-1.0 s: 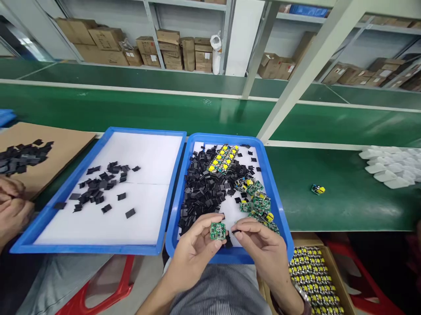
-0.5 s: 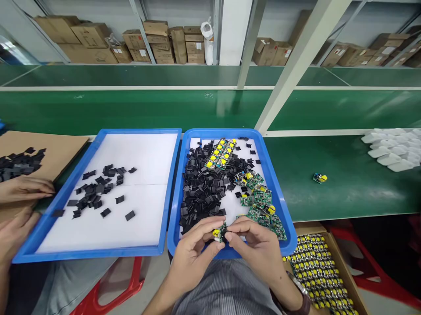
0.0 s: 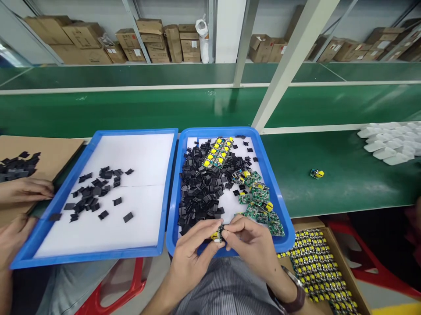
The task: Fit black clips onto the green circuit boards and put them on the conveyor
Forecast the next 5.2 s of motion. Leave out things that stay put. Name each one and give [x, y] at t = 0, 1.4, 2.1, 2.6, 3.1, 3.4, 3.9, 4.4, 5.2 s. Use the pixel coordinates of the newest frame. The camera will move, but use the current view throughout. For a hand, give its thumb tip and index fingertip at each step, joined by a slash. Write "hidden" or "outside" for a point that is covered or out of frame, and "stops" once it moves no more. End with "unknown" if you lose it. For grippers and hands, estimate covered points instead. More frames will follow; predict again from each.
green circuit board with yellow transformer: [218, 234] [223, 237] [226, 243] [224, 239] [227, 245] [227, 242] [222, 246] [220, 240] [230, 233]
small black plastic clip: [222, 229] [228, 234] hidden hidden hidden [234, 236] [227, 240] [226, 235] [232, 232]
left hand: [219, 242]/[224, 225] [224, 244]/[230, 228] [229, 247]/[233, 232] [227, 244]/[231, 230] [228, 248]/[231, 235] [227, 247]/[229, 233] [222, 250]/[225, 233] [222, 244]/[223, 228] [230, 237]/[233, 225]
right hand: [224, 233]/[224, 235] [231, 236]/[226, 234] [233, 236]/[230, 240] [233, 234]/[231, 235] [234, 238]/[232, 239] [237, 241]/[236, 232] [230, 243]/[230, 241] [232, 245]/[227, 235] [234, 246]/[236, 236]

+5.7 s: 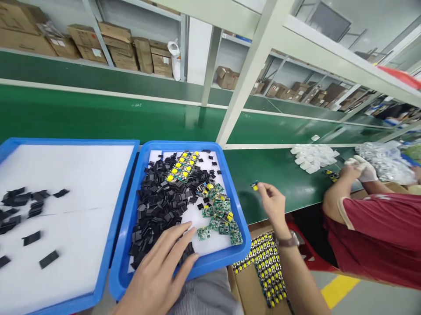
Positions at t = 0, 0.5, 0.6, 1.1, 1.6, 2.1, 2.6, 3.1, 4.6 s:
green circuit board with yellow transformer: [255, 186] [265, 183] stops
green circuit board with yellow transformer: [204, 233] [186, 244] [182, 246] [162, 259] [163, 271] [169, 280] [179, 289] [184, 252] [184, 260]
small black plastic clip: hidden hidden hidden [190, 251] [181, 256] [188, 257] [189, 249] [195, 252] [190, 259]
left hand: [193, 256]/[197, 231] [206, 237]/[212, 225] [199, 234]/[206, 221] [163, 267]/[170, 243] [176, 262]/[183, 266] [182, 266]/[188, 268] [188, 268]/[193, 274] [185, 264]/[185, 243] [185, 273]/[185, 246]
right hand: [259, 186]/[256, 189] [228, 199]/[224, 193] [220, 214]/[213, 206] [194, 252]/[193, 250] [186, 262]/[179, 256] [189, 262]/[188, 262] [201, 254]/[192, 253] [201, 252]/[196, 250] [197, 262]/[186, 263]

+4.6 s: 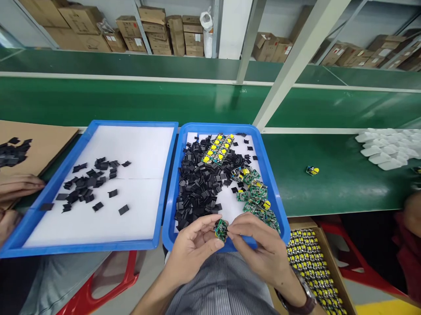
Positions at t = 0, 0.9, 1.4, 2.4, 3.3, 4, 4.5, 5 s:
green circuit board with yellow transformer: [221, 230] [222, 232] [221, 231] [226, 237] [218, 235] [213, 234] [273, 190] [311, 165]
small black plastic clip: [228, 231] hidden hidden [231, 232] [226, 230] [213, 233] hidden hidden
left hand: [222, 241]/[221, 219] [225, 244]/[224, 222] [225, 243]/[226, 223] [227, 245]/[231, 228] [222, 240]/[222, 221] [214, 240]/[217, 224] [222, 232]/[222, 206] [213, 205]/[218, 195]
right hand: [233, 235]/[226, 234] [231, 236]/[225, 236] [230, 235]/[225, 238] [233, 236]/[231, 232] [230, 239]/[228, 226] [223, 247]/[215, 236] [275, 192]/[271, 190] [301, 165]/[307, 156]

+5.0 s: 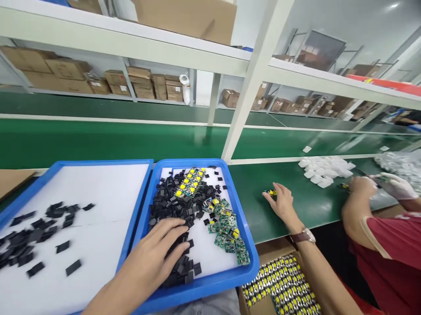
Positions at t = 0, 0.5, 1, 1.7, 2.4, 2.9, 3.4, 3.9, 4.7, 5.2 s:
green circuit board with yellow transformer: hidden [214, 225] [167, 257] [177, 278] [187, 267] [191, 269] [190, 270] [193, 270] [191, 274] [242, 218]
small black plastic clip: hidden hidden hidden [193, 261] [206, 257] [195, 268] [193, 268] [197, 266] [193, 268] hidden
left hand: [184, 244]/[190, 232] [209, 232]/[210, 229] [167, 258]/[170, 255] [186, 267]/[194, 272] [194, 276]/[191, 251] [193, 282]/[193, 256] [192, 282]/[194, 258] [193, 283]/[197, 258] [189, 278]/[192, 261] [194, 263]/[195, 239]
right hand: [264, 193]/[268, 185] [224, 234]/[221, 224] [205, 226]/[204, 230] [197, 264]/[194, 255] [210, 261]/[208, 250] [202, 272]/[194, 270] [199, 271]/[192, 271] [198, 269]/[194, 267] [194, 289]/[195, 267] [241, 221]/[242, 219]

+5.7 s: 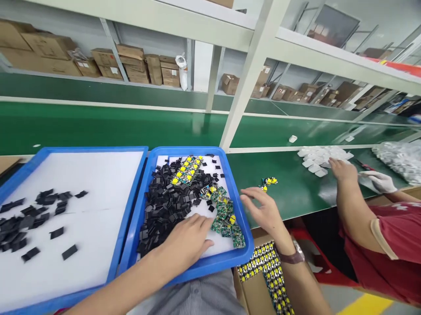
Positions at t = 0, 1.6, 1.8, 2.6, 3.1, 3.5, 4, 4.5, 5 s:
green circuit board with yellow transformer: [216, 226] hidden [191, 239] [191, 251] [189, 251] [189, 252] [190, 250] [189, 253] [187, 255]
small black plastic clip: hidden [199, 233] [204, 240] [198, 249] [197, 247] [196, 246] [196, 245] [194, 247] [193, 249]
right hand: [244, 195]/[242, 191] [196, 239]/[196, 236] [204, 240]/[203, 235] [201, 253]/[198, 251] [198, 252]/[197, 254] [198, 249]/[198, 252] [197, 250]/[196, 244] [197, 261]/[195, 251] [197, 260]/[193, 254]

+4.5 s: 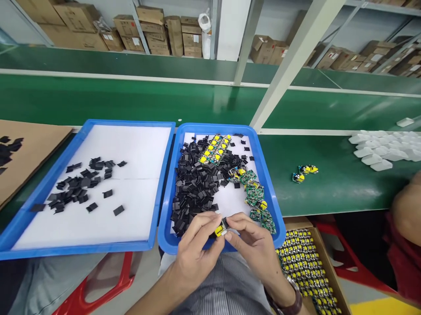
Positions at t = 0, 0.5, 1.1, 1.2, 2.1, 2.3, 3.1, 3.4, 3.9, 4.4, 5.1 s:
green circuit board with yellow transformer: [221, 228] [219, 229] [227, 261] [226, 261] [222, 240] [221, 237] [213, 232] [215, 234] [218, 240] [221, 244] [220, 238]
small black plastic clip: [225, 223] [223, 224] [235, 262] [233, 262] [224, 238] [223, 235] [221, 231] [222, 233] [225, 238] hidden hidden
left hand: [219, 231]/[227, 219] [218, 232]/[225, 220] [233, 277]/[245, 254] [232, 278]/[243, 253] [221, 248]/[229, 232] [220, 245]/[225, 230] [217, 241]/[218, 227] [215, 240]/[220, 228] [216, 244]/[223, 234] [217, 247]/[229, 241] [220, 245]/[224, 232]
right hand: [227, 236]/[226, 227] [227, 235]/[224, 229] [238, 274]/[229, 250] [235, 274]/[228, 251] [227, 239]/[228, 235] [227, 235]/[229, 235] [223, 230]/[225, 231] [223, 231]/[226, 233] [226, 236]/[227, 235] [227, 240]/[228, 238] [226, 235]/[226, 233]

